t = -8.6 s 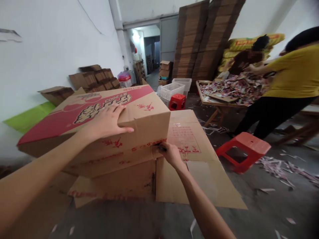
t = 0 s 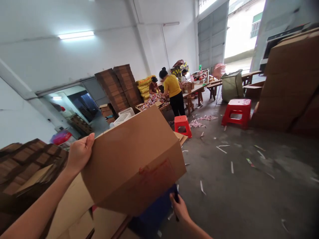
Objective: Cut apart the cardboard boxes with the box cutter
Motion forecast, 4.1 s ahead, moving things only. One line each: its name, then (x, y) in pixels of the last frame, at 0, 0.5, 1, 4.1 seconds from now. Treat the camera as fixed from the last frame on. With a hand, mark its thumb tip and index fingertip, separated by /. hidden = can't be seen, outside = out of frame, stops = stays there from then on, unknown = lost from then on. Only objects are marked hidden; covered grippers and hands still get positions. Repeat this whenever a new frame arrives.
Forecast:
black box cutter: hidden (149, 159) (135, 185) (137, 152)
red-printed cardboard box: (134, 159) (62, 181) (76, 185) (102, 160)

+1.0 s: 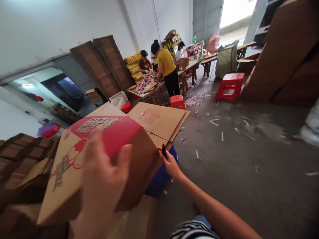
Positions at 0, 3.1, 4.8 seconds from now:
black box cutter: (164, 152) (150, 127) outside
red-printed cardboard box: (102, 159) (119, 136) (51, 194)
left hand: (138, 140)/(117, 122) (109, 138)/(106, 125) (57, 187)/(50, 166)
right hand: (160, 155)/(157, 149) (150, 126)/(150, 128) outside

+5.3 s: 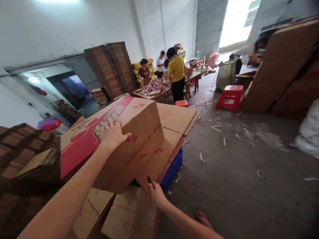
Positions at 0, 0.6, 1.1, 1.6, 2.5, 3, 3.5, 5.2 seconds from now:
black box cutter: (149, 150) (177, 118) (173, 118) (172, 115) (170, 116) (169, 125) (168, 127) hidden
red-printed cardboard box: (117, 141) (144, 118) (151, 110) (151, 112) (147, 109) (144, 112) (139, 115) (144, 111)
left hand: (131, 132)/(119, 119) (150, 117)/(140, 105) (156, 108)/(145, 102) (155, 109)/(143, 104) (153, 109)/(143, 103) (146, 111)/(137, 107) (168, 103)/(156, 99) (165, 94)/(155, 91)

